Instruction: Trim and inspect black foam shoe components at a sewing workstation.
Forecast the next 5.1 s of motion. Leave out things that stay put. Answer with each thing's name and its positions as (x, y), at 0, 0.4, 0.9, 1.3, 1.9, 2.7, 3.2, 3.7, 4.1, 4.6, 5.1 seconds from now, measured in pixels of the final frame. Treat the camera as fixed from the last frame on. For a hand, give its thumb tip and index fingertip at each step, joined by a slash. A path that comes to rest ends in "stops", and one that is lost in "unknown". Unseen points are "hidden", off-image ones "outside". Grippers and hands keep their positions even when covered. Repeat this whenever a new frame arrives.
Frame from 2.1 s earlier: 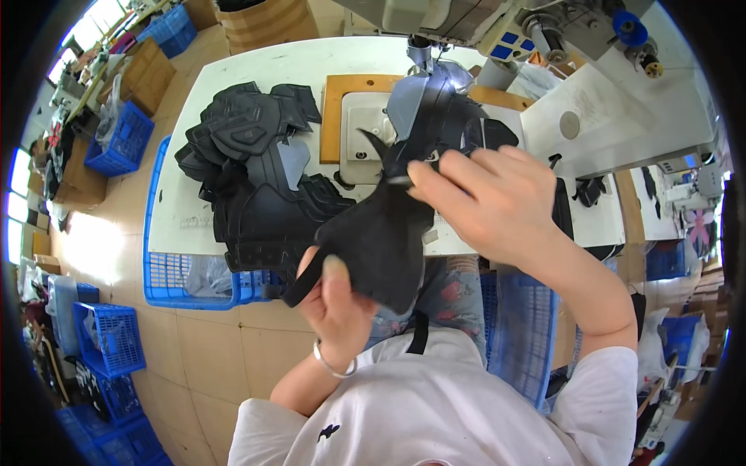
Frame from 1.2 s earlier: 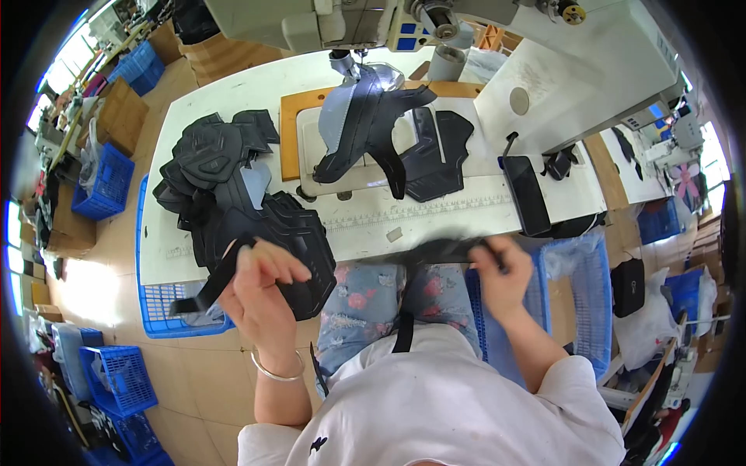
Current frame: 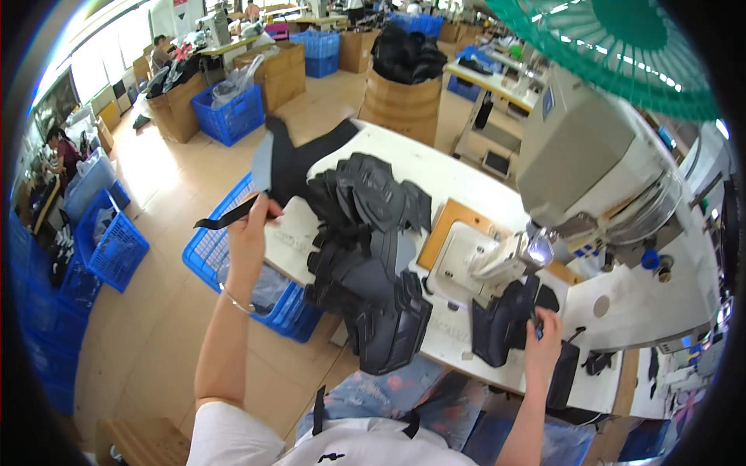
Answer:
blue-handled thread snips: (537, 324) (537, 339) (539, 350) (471, 354) (495, 348) (520, 341) (459, 336) (519, 365) (518, 366) (519, 369) (547, 355)
black shoe upper with gray heel: (286, 161) (289, 213) (293, 209) stops
black webbing strap: (231, 216) (258, 221) (272, 214) (445, 331) (505, 326) (562, 316) stops
black shoe upper with gray heel: (375, 277) (375, 277) (375, 277) (375, 277) (375, 277) (384, 271) (410, 279) (462, 304) (462, 306) (462, 305) (488, 270)
black foam shoe side panel: hidden hidden hidden hidden hidden (387, 328) (407, 334) (464, 388) (464, 393) (464, 392) (493, 366)
left hand: (261, 195)/(275, 207) (281, 227)/(282, 243) (296, 225)/(285, 217) (441, 366)/(434, 361) (382, 295)/(387, 261) (365, 269)/(345, 246) (398, 252)/(394, 253) (435, 313)/(445, 276) (436, 318)/(448, 282) (438, 308)/(451, 284) (484, 282)/(484, 272)
right hand: (532, 326)/(540, 313) (528, 335)/(535, 328) (528, 345)/(534, 334) (458, 344)/(468, 334) (562, 278)/(560, 279) (519, 346)/(519, 327) (439, 333)/(446, 312) (492, 366)/(490, 352) (491, 368)/(488, 352) (491, 372)/(490, 357) (521, 353)/(520, 338)

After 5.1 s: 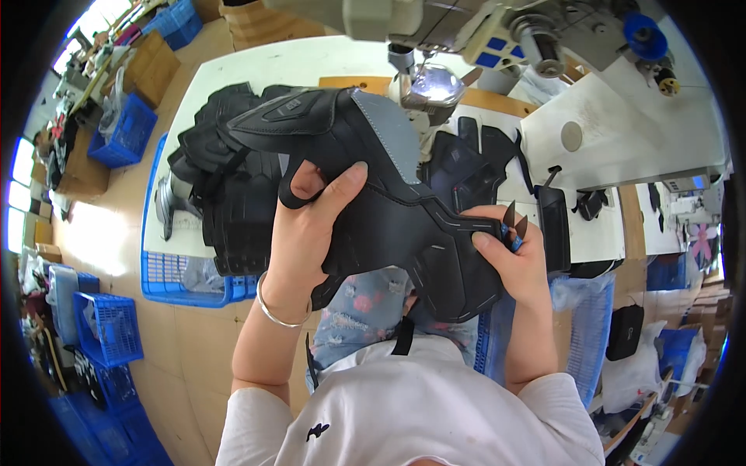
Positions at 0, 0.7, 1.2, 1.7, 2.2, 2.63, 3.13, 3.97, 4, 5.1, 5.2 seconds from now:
blue-handled thread snips: (512, 231) (519, 196) (485, 249) (459, 168) (451, 165) (453, 172) (442, 163) (434, 161) (434, 160) (429, 161) (437, 162)
black shoe upper with gray heel: (361, 151) (374, 118) (381, 119) (388, 119) (389, 119) (390, 118) stops
black foam shoe side panel: (443, 266) (455, 231) (449, 234) (447, 229) (458, 230) (456, 235) (449, 230) (444, 237) (441, 237) (422, 260) (422, 260)
left hand: (359, 171)/(358, 155) (366, 125)/(355, 124) (440, 182)/(416, 201) (434, 185)/(420, 201) (443, 190)/(432, 200) (426, 191)/(411, 211) (424, 191)/(410, 214) (411, 198)/(394, 219) (412, 197)/(394, 219) (382, 209)/(362, 229) (375, 212)/(356, 233)
right hand: (473, 239)/(464, 216) (481, 199)/(471, 182) (446, 246)/(447, 209) (484, 185)/(474, 151) (482, 184)/(465, 153) (476, 188)/(469, 160) (468, 183)/(458, 146) (462, 182)/(459, 154) (461, 184)/(454, 151) (461, 170)/(463, 158) (456, 174)/(465, 162)

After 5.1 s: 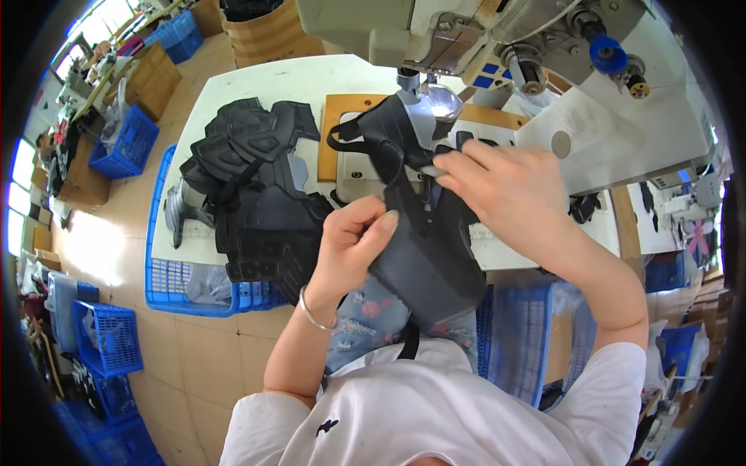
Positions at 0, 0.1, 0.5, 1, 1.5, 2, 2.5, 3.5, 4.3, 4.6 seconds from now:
blue-handled thread snips: (434, 170) (441, 170) (424, 158) (419, 154) (427, 160) (412, 153) (470, 217) (412, 156) (409, 172) (404, 173)
black shoe upper with gray heel: (396, 128) (396, 127) (397, 125) (391, 122) (399, 126) (401, 123) (406, 128) (405, 121) (411, 124) (411, 124)
black foam shoe side panel: (428, 262) (428, 263) (432, 257) (419, 261) (398, 278) (399, 267) (405, 265) (398, 236) (408, 243) (410, 244)
left hand: (392, 214)/(374, 233) (386, 217)/(368, 237) (403, 214)/(382, 234) (381, 219)/(364, 244) (354, 233)/(340, 256) (366, 240)/(347, 259) (382, 246)/(361, 255) (394, 171)/(382, 186) (388, 197)/(384, 213) (392, 201)/(383, 213)
right hand: (462, 177)/(464, 166) (458, 180)/(466, 170) (441, 178)/(440, 150) (438, 172)/(451, 155) (452, 165)/(455, 158) (427, 165)/(441, 151) (435, 228)/(444, 184) (433, 166)/(426, 142) (444, 175)/(430, 162) (445, 175)/(433, 167)

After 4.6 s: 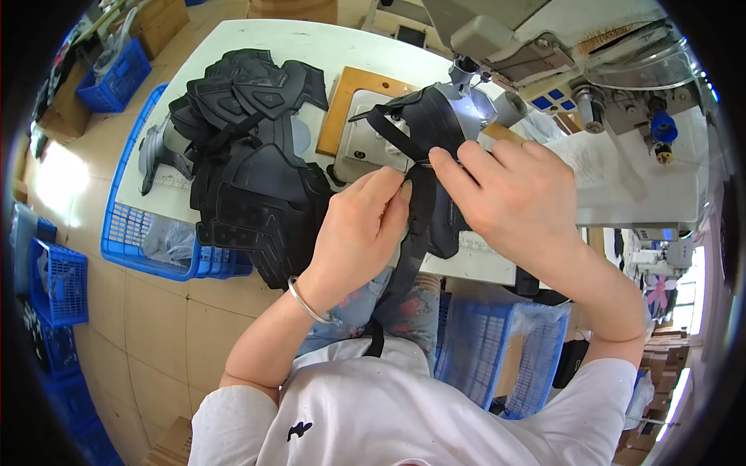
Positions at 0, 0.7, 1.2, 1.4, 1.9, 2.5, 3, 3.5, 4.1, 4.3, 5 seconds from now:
blue-handled thread snips: (429, 165) (422, 186) (420, 195) (430, 205) (408, 200) (411, 212) (417, 236) (462, 306) (563, 276) (564, 257) (496, 137)
black foam shoe side panel: (446, 219) (446, 219) (446, 219) (446, 219) (446, 219) (446, 219) (446, 219) (446, 219) (454, 209) (452, 213) (396, 215)
black foam shoe side panel: (414, 239) (399, 246) (397, 255) (389, 249) (394, 254) (387, 259) (371, 312) (433, 306) (518, 286) (525, 283) (480, 194)
left hand: (405, 190)/(392, 201) (376, 233)/(367, 245) (374, 260)/(366, 266) (352, 259)/(351, 266) (368, 272)/(361, 273) (361, 285)/(356, 282) (347, 337)/(336, 335) (421, 342)/(421, 343) (419, 216)/(409, 177) (414, 217)/(404, 198) (354, 215)/(347, 215)
right hand: (469, 178)/(462, 167) (452, 205)/(443, 174) (451, 202)/(440, 184) (468, 215)/(456, 200) (450, 214)/(440, 199) (445, 217)/(441, 203) (448, 246)/(439, 228) (439, 310)/(428, 292) (543, 271)/(541, 263) (545, 256)/(544, 251) (497, 141)/(500, 134)

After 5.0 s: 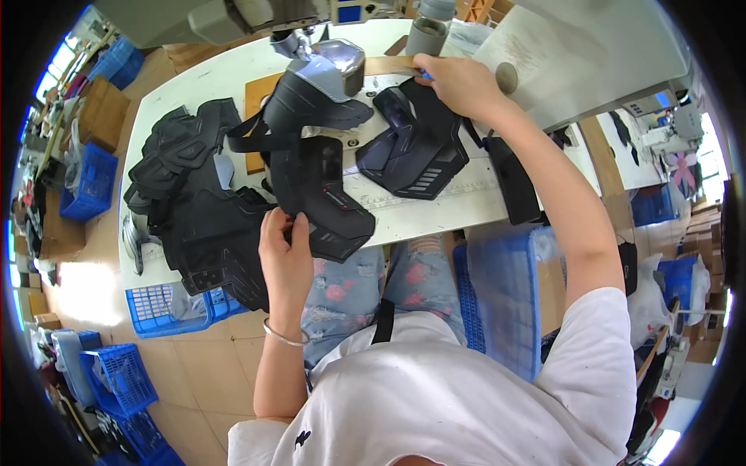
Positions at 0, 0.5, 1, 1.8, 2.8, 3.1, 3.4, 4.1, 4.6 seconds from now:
blue-handled thread snips: (421, 73) (433, 88) (379, 143) (454, 178) (456, 69) (429, 128) (410, 149) (419, 137) (427, 130)
black foam shoe side panel: (325, 204) (313, 216) (339, 232) stops
black shoe upper with gray heel: (303, 103) (309, 104) (275, 130) (304, 180) (299, 141) (274, 138) (287, 144) (309, 127) (332, 116)
black foam shoe side panel: (414, 142) (393, 148) stops
left hand: (302, 216)/(298, 218) (291, 190)/(266, 168) (256, 128)/(271, 129) (240, 207)/(267, 185) (284, 170)/(304, 169) (263, 168)/(289, 158) (286, 186)/(315, 168) (389, 225)/(363, 214) (368, 167)/(362, 140)
right hand: (424, 77)/(426, 69) (400, 92)/(389, 104) (347, 156)/(370, 165) (426, 190)/(431, 188) (414, 69)/(407, 67) (387, 128)/(384, 109) (362, 164)/(363, 141) (374, 149)/(373, 156) (391, 133)/(393, 139)

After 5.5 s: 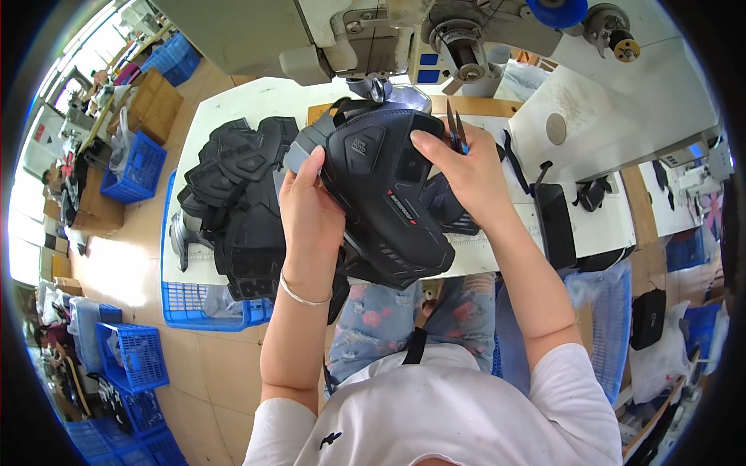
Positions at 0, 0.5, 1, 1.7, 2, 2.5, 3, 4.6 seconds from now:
blue-handled thread snips: (457, 130) (468, 127) (464, 141) (467, 154) (433, 130) (430, 125) stops
black shoe upper with gray heel: (371, 163) (375, 160) (369, 149) (351, 120) (352, 125) stops
left hand: (318, 149)/(324, 140) (323, 142)/(325, 132) (315, 140)/(304, 135) (401, 134)/(400, 156) (415, 138)/(407, 162) (416, 138)/(409, 160) (427, 140)/(410, 157) (421, 143)/(408, 161)
right hand: (418, 136)/(427, 154) (423, 131)/(437, 155) (422, 139)/(434, 150) (451, 163)/(454, 114) (470, 146)/(446, 114) (469, 144)/(447, 115) (468, 144)/(440, 113) (457, 141)/(462, 130)

